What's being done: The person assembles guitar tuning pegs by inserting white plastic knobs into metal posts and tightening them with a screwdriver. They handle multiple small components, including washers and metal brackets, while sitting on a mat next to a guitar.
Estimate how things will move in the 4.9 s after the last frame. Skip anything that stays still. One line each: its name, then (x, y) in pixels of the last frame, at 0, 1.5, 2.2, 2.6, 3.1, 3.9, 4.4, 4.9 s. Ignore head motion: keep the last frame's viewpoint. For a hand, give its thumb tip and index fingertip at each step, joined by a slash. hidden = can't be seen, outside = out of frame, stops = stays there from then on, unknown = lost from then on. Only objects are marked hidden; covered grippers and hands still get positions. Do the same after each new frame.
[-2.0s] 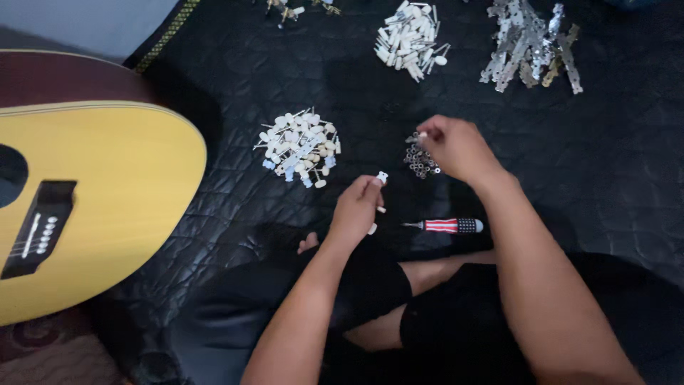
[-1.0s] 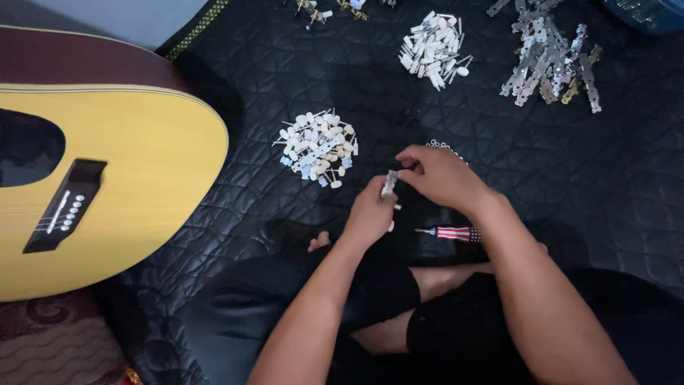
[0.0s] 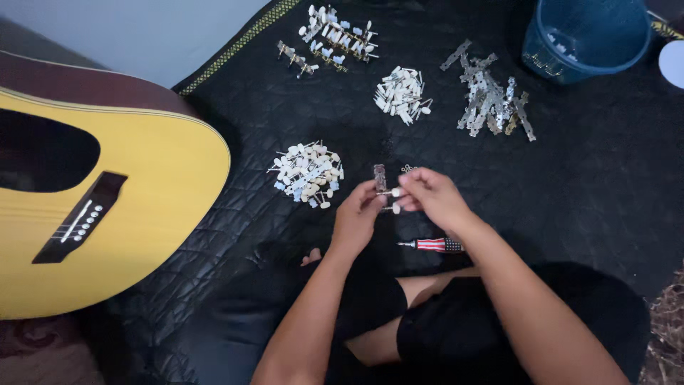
stars-and-stripes screwdriver: (436, 245) (424, 192) (422, 192) (423, 191) (415, 192) (412, 204) (421, 190) (425, 165)
metal tuner plate with pegs: (381, 189) (376, 175) (376, 175) (377, 175) (375, 178) (377, 189) (375, 192) (384, 194)
white tuning knob with shaft: (397, 192) (387, 178) (387, 177) (389, 177) (385, 176) (385, 189) (388, 194) hidden
left hand: (386, 198)/(382, 181) (377, 180)/(375, 169) (377, 181)/(376, 167) (380, 183)/(377, 168) (379, 186)/(376, 171) (381, 197)/(382, 185) (380, 198)/(379, 187) (390, 201)/(389, 187)
right hand: (400, 180)/(397, 183) (420, 208)/(416, 191) (418, 207)/(415, 187) (417, 203)/(415, 188) (418, 201)/(409, 190) (405, 217)/(401, 202) (413, 200)/(416, 179) (428, 179)/(431, 151)

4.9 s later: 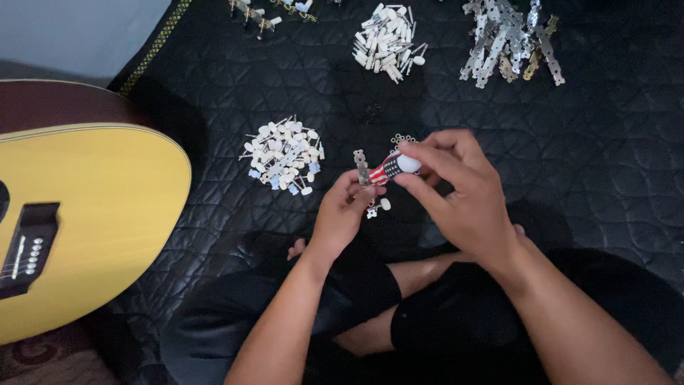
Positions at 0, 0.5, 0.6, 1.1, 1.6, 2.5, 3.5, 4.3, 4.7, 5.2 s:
right hand: (402, 178)/(402, 143) (414, 168)/(409, 142) (408, 170)/(406, 148) (420, 162)/(414, 140) (417, 165)/(414, 138) (418, 167)/(407, 144) (407, 179)/(405, 153) (415, 178)/(406, 147) (402, 188)/(395, 162) (414, 178)/(404, 150)

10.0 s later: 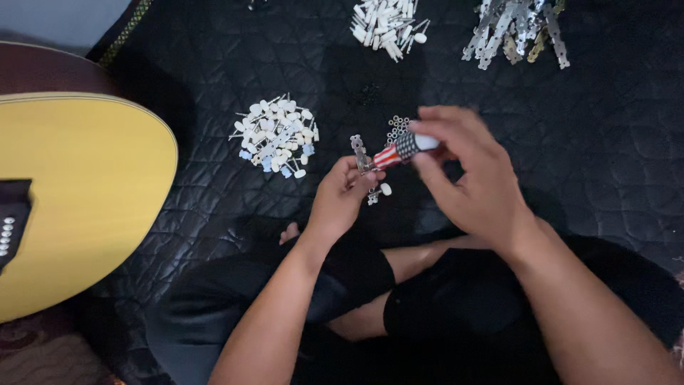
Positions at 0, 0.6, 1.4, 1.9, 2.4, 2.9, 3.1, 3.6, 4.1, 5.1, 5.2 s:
stars-and-stripes screwdriver: (400, 151) (399, 155) (401, 154) (404, 159) (406, 169) (406, 181) (403, 179) (404, 192) (413, 181) (410, 221) (410, 221)
metal tuner plate with pegs: (364, 168) (366, 169) (366, 170) (364, 167) (363, 171) (360, 173) (359, 171) (364, 173) (356, 173) (308, 141) (306, 138)
white tuning knob with shaft: hidden hidden hidden hidden hidden hidden hidden (378, 172) (368, 181) (324, 154) (323, 150)
left hand: (374, 173)/(374, 165) (377, 175)/(376, 167) (376, 174)/(374, 167) (374, 174)/(371, 166) (373, 179)/(370, 165) (370, 186)/(365, 167) (370, 184)/(364, 163) (371, 180)/(370, 169) (364, 187)/(358, 177) (307, 151)/(317, 147) (305, 149)/(317, 143)
right hand: (419, 158)/(409, 127) (410, 171)/(406, 136) (417, 164)/(404, 132) (410, 164)/(405, 136) (409, 182)/(401, 142) (415, 196)/(405, 172) (422, 200)/(408, 178) (401, 213)/(403, 188) (412, 194)/(410, 176) (378, 197)/(375, 191) (379, 196)/(378, 193)

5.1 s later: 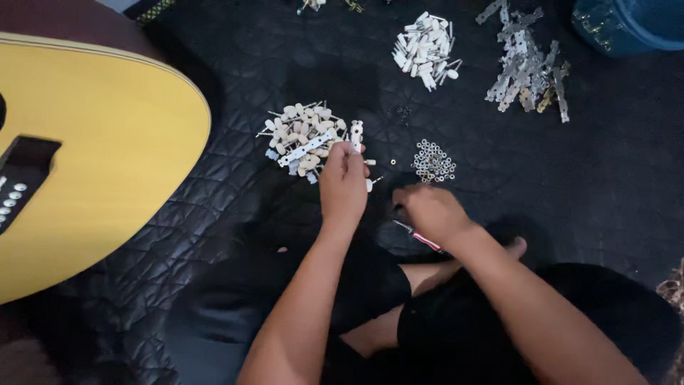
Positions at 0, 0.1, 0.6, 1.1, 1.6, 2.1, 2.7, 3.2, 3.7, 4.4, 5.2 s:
metal tuner plate with pegs: (356, 148) (355, 144) (354, 143) (353, 141) (351, 142) (352, 144) (358, 146) (360, 145) (379, 149) (412, 173) (416, 210)
white tuning knob with shaft: (370, 163) (370, 158) (369, 158) (367, 156) (366, 157) (367, 157) (374, 155) (376, 150) (396, 154) (426, 177) (438, 190)
small metal tuner post: (377, 180) (377, 180) (377, 180) (377, 180) (386, 173) (415, 154) (447, 134) (441, 137) hidden hidden hidden
left hand: (355, 157)/(363, 155) (354, 154)/(363, 150) (354, 152)/(362, 148) (352, 150)/(360, 147) (351, 151)/(359, 146) (353, 152)/(361, 148) (363, 151)/(367, 147) (374, 156)/(366, 140) (382, 160)/(389, 146) (411, 184)/(417, 188) (413, 217)/(408, 233)
right hand: (402, 212)/(398, 206) (402, 212)/(400, 209) (418, 155)/(416, 149) (393, 170)/(392, 166) (396, 177)/(397, 176) (434, 164)/(436, 160) (450, 145)/(449, 141) (446, 143)/(446, 140) (387, 164)/(386, 152) (432, 178)/(427, 178) (437, 197)/(436, 200)

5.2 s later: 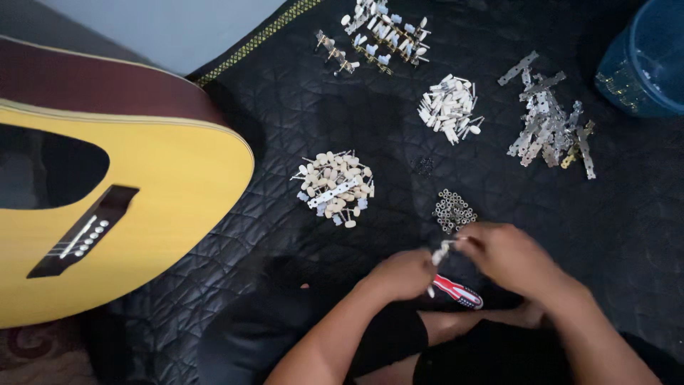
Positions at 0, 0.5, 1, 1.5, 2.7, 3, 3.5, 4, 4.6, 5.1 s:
stars-and-stripes screwdriver: (454, 290) (454, 290) (448, 234) (454, 231) (458, 233) (454, 239) (485, 214) (487, 212) (489, 213) (488, 218)
metal tuner plate with pegs: (437, 257) (419, 209) (387, 180) (399, 179) (407, 184) (406, 183) (416, 188) (428, 194) stops
left hand: (435, 263)/(429, 278) (418, 222)/(422, 224) (399, 208)/(400, 189) (406, 209)/(409, 188) (413, 210)/(415, 194) (410, 211)/(413, 194) (427, 222)/(428, 204) (432, 226)/(437, 212) stops
right hand: (458, 246)/(457, 249) (460, 283)/(466, 277) (446, 250)/(451, 233) (450, 242)/(445, 219) (449, 247)/(447, 217) (440, 255)/(436, 225) (482, 233)/(494, 198) (496, 224)/(504, 198) (495, 227)/(522, 189) (498, 233)/(505, 212)

